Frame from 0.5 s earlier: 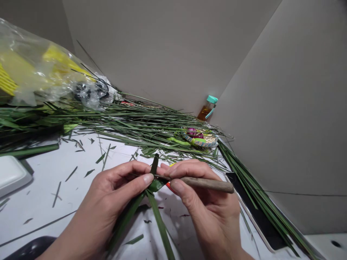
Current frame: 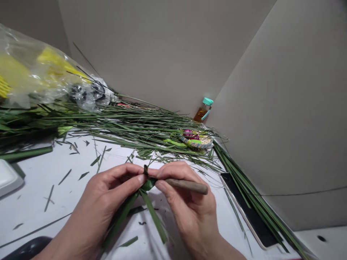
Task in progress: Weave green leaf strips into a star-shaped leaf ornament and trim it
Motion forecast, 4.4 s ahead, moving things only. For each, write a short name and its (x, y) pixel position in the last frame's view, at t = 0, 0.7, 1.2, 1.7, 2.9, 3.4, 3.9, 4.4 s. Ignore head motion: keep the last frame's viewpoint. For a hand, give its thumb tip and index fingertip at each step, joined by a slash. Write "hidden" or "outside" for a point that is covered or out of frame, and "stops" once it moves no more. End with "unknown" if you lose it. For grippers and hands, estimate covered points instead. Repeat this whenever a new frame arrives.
woven green leaf ornament: (146, 183) (141, 183) (140, 185) (142, 185) (150, 191) (150, 191) (149, 191) (140, 192)
wooden-handled awl: (182, 184) (141, 241) (132, 248) (176, 203) (195, 186) (194, 182) (189, 184) (157, 236)
left hand: (149, 179)/(148, 174) (150, 178)/(150, 182) (151, 176)/(149, 183) (148, 179)/(148, 178) (155, 178)/(153, 183) (154, 182)/(156, 183) (151, 181)/(154, 181) (149, 181)/(149, 183)
right hand: (160, 181)/(153, 181) (137, 200)/(124, 204) (142, 203)/(125, 204) (152, 191)/(141, 188) (162, 183)/(162, 183) (166, 180)/(163, 179) (162, 182)/(159, 182) (150, 194)/(139, 192)

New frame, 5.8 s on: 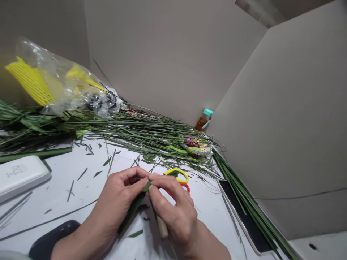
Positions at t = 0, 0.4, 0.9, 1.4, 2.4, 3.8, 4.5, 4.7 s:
woven green leaf ornament: (147, 186) (148, 183) (143, 162) (147, 160) (195, 200) (162, 170) (158, 178) (160, 177)
wooden-handled awl: (160, 220) (168, 206) (179, 178) (184, 166) hidden hidden (184, 165) (184, 165)
left hand: (153, 179)/(155, 180) (153, 176)/(153, 179) (146, 154)/(145, 150) (148, 154)/(149, 146) (195, 176)/(193, 159) (161, 170)/(152, 192) (160, 180)/(148, 208) (159, 178)/(152, 194)
right hand: (155, 194)/(141, 192) (157, 188)/(148, 186) (177, 165)/(174, 163) (181, 163)/(183, 156) (215, 189)/(202, 197) (172, 176)/(172, 179) (157, 185)/(156, 192) (158, 188)/(158, 194)

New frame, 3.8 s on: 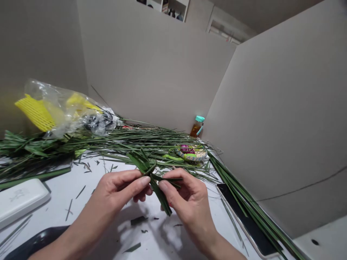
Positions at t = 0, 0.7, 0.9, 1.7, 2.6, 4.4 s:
woven green leaf ornament: (151, 178) (150, 186) (151, 185) (149, 188) (154, 200) (180, 166)
left hand: (150, 178)/(144, 199) (150, 188)/(141, 216) (150, 186)/(145, 202) (151, 187)/(143, 192) (153, 195)/(146, 209) (126, 168)/(133, 174)
right hand: (159, 182)/(160, 185) (149, 193)/(147, 200) (149, 195)/(149, 201) (145, 196)/(149, 207) (153, 190)/(156, 194) (183, 156)/(185, 161)

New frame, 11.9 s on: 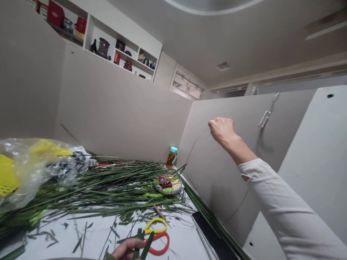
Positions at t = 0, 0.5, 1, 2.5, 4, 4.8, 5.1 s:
woven green leaf ornament: hidden hidden (128, 256) (124, 252) (84, 247) (84, 245) (86, 246)
scissors with red and yellow handles: (153, 235) (153, 235) (153, 235) (153, 235) (152, 240) (167, 231) (135, 245)
long thin leaf strand: (194, 143) (197, 145) (192, 77) (156, 205) hidden (149, 245) hidden
right hand: (207, 130)/(209, 125) (198, 126)/(199, 119) (190, 110)/(192, 108) (158, 205)/(160, 207) (161, 241)/(155, 243) (168, 230)/(157, 217) (138, 238)/(123, 228)

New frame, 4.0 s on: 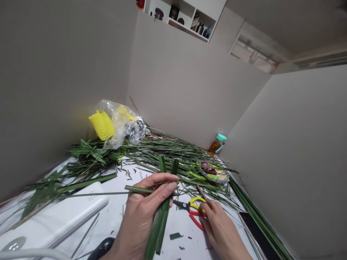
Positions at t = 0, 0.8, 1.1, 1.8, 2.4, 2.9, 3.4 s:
woven green leaf ornament: (165, 194) (163, 192) (165, 193) (169, 199) (171, 201) stops
scissors with red and yellow handles: (196, 209) (228, 215) (212, 217) (195, 196) (194, 196) (193, 196) (191, 195)
left hand: (180, 180)/(175, 179) (176, 177)/(173, 177) (178, 179)/(175, 178) (176, 190)/(182, 186) (179, 194)/(184, 189) (184, 192)/(190, 187) (186, 190)/(188, 189)
right hand: (206, 215)/(199, 214) (225, 214)/(216, 197) (209, 210)/(197, 195) (192, 200)/(186, 181) (191, 198)/(185, 182) (193, 196)/(186, 184) (193, 200)/(186, 182)

